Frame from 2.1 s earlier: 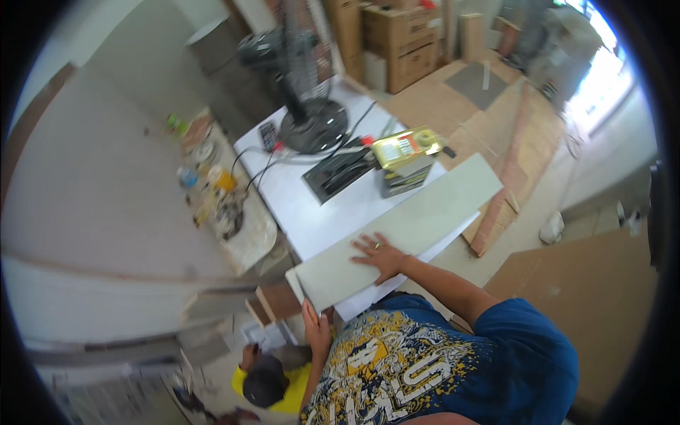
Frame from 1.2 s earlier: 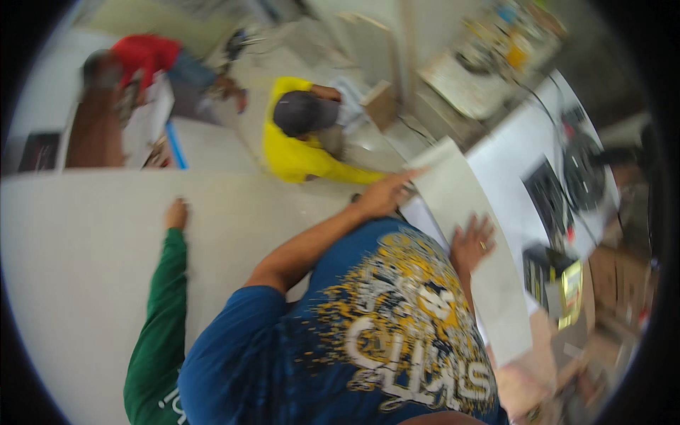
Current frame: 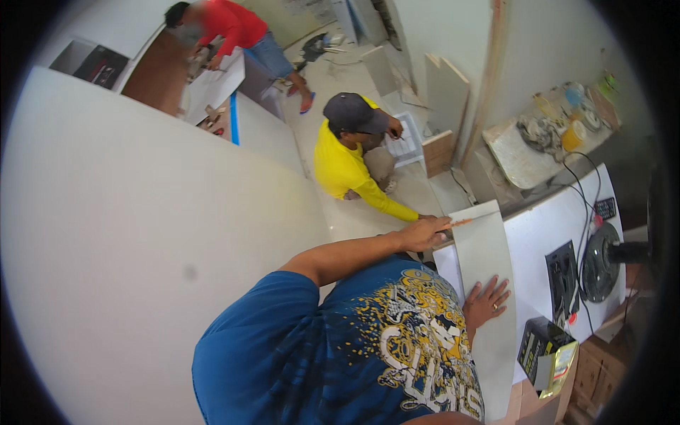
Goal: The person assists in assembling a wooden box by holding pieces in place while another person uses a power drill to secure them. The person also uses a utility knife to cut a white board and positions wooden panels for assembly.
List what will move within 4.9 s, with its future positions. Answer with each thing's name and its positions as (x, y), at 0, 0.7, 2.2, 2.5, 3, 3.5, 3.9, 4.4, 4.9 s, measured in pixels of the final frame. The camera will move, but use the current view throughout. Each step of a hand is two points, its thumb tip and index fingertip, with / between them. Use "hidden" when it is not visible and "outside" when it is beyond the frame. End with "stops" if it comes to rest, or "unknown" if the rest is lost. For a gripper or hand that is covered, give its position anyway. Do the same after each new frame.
hand saw with orange and black handle: (465, 221) (481, 218) (469, 221) (436, 229) (411, 232) (452, 229) (472, 211) (454, 216) (406, 225)
left hand: (441, 236)/(448, 218) (459, 233)/(478, 217) (435, 233)/(463, 219) (399, 238)/(424, 226) (368, 248)/(389, 230) (414, 241)/(441, 228) (460, 223)/(473, 211) (416, 223)/(444, 215) (358, 240)/(384, 221)
right hand: (481, 285)/(498, 277) (490, 220)/(502, 216) (494, 219)/(504, 213) (494, 219)/(503, 214) (493, 222)/(502, 215) (494, 223)/(502, 217) (491, 219)/(499, 215) stops

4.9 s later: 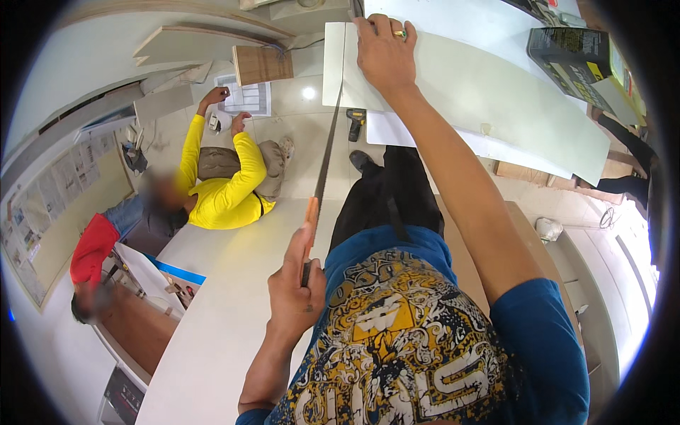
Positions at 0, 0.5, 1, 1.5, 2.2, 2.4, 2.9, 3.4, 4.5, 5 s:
hand saw with orange and black handle: (320, 186) (332, 157) (343, 85) (335, 66) (347, 71) (337, 160) (345, 106) (351, 72) (348, 98) (341, 167)
left hand: (316, 265)/(302, 223) (331, 229)/(318, 188) (352, 140)/(337, 100) (350, 84)/(343, 59) (352, 112)/(343, 72) (334, 238)/(325, 193) (348, 168)/(338, 127) (361, 115)/(347, 80) (344, 135)/(341, 94) (332, 242)/(327, 198)
right hand: (364, 36)/(358, 20) (366, 36)/(360, 19) (366, 37)/(361, 21) (360, 35)/(354, 21) (370, 42)/(364, 25) (374, 44)/(370, 28) (372, 36)/(367, 22) (374, 39)/(368, 24) (378, 39)/(373, 25) (383, 39)/(377, 23)

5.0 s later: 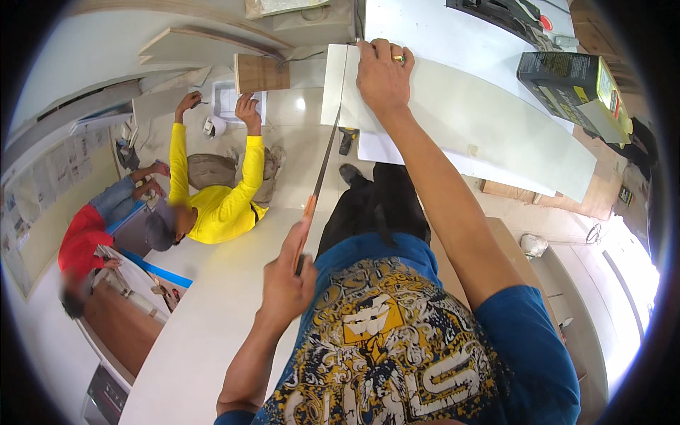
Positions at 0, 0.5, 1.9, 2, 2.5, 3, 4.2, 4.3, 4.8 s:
hand saw with orange and black handle: (317, 189) (316, 208) (311, 191) (308, 176) (308, 180) (325, 148) (324, 166) (321, 185) (332, 117)
left hand: (306, 260)/(302, 219) (315, 275)/(304, 239) (311, 252)/(297, 210) (306, 216)/(298, 172) (297, 246)/(295, 192) (315, 205)/(313, 158) (321, 223)/(312, 188) (316, 246)/(307, 212) (341, 154)/(327, 121)

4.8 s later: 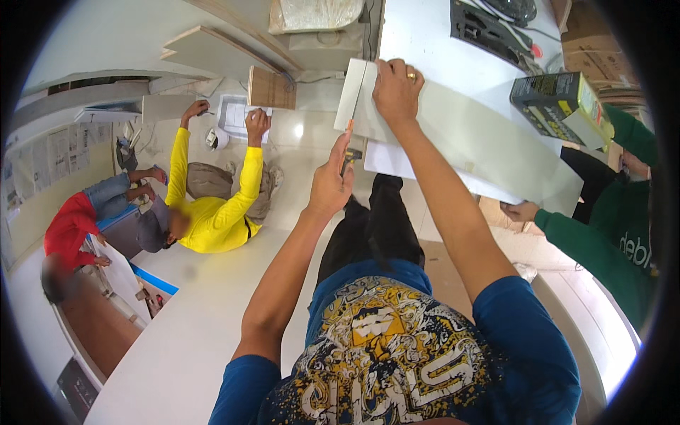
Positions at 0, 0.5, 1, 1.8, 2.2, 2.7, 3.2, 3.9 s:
hand saw with orange and black handle: (350, 125) (322, 222) (343, 162) (332, 192) (342, 157) (354, 116) (356, 105) (348, 126)
left hand: (353, 161)/(345, 128) (319, 266)/(317, 231) (338, 213)/(333, 180) (328, 242)/(321, 205) (372, 122)/(357, 102) (351, 166)/(348, 131) (351, 144)/(353, 106) (350, 168)/(345, 131)
right hand: (384, 74)/(381, 61) (383, 75)/(381, 63) (383, 73)/(381, 61) (386, 71)/(384, 60) (359, 72)/(357, 62) (334, 60)/(352, 73) (335, 58)/(351, 73) (327, 82)/(340, 84)

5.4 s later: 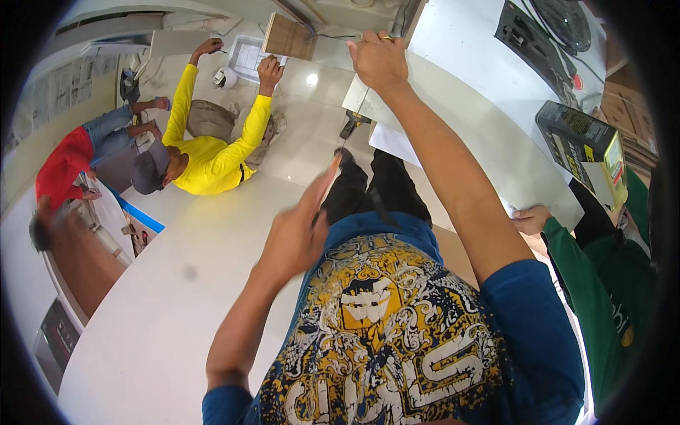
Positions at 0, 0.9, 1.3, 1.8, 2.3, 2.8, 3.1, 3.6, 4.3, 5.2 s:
hand saw with orange and black handle: (337, 161) (357, 109) (331, 173) (331, 175) (319, 185) (335, 157) (351, 123) (341, 152) (273, 197) (383, 37)
long white board: (472, 132) (469, 128) (473, 133) (471, 131) (469, 133) (474, 135) (475, 136) (470, 128) (487, 145) (487, 145)
narrow strip of white laminated wood: hidden hidden hidden hidden hidden hidden hidden hidden (360, 46) (513, 42)
left hand: (320, 218)/(328, 170) (342, 164)/(347, 124) (313, 228)/(321, 183) (315, 233)/(323, 189) (314, 241)/(320, 191) (330, 209)/(336, 160) (342, 168)/(348, 129) (329, 195)/(334, 158) (287, 239)/(277, 209) (370, 108)/(391, 76)
right hand: (351, 46)/(365, 55) (346, 50)/(360, 59) (352, 49)/(364, 57) (352, 49)/(364, 57) (354, 47)/(368, 50) (355, 46)/(369, 48) (349, 49)/(364, 54) (350, 49)/(364, 58) (358, 14)/(362, 29) outside/(493, 21)

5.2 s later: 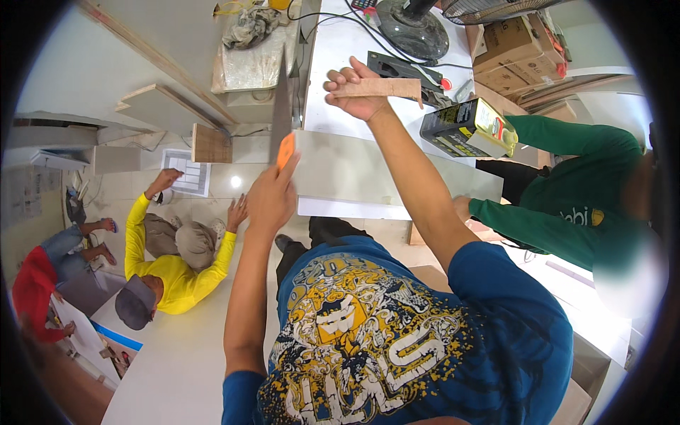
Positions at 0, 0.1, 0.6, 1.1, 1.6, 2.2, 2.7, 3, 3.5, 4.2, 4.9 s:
hand saw with orange and black handle: (284, 127) (313, 105) (345, 86) (351, 85) stops
long white board: (385, 175) (385, 175) (385, 175) (386, 176) (394, 175) (402, 178) (404, 180) (398, 180) stops
left hand: (290, 184)/(297, 154) (308, 152)/(320, 126) (327, 128)/(327, 109) (290, 188)/(286, 191) (301, 140)/(284, 127) (250, 153)/(247, 152) (266, 170)/(261, 165) (244, 212)/(243, 215) (265, 301)/(264, 300) (243, 281)/(243, 282) (253, 286)/(254, 287)
right hand: (357, 61)/(358, 80) (371, 70)/(361, 83) (390, 140)/(395, 129) (389, 180)/(395, 163) (355, 179)/(363, 154) (391, 183)/(404, 163) (389, 191)/(392, 178) (385, 226)/(382, 220) (391, 222)/(392, 213) (408, 188)/(421, 170) (396, 196)/(411, 168)

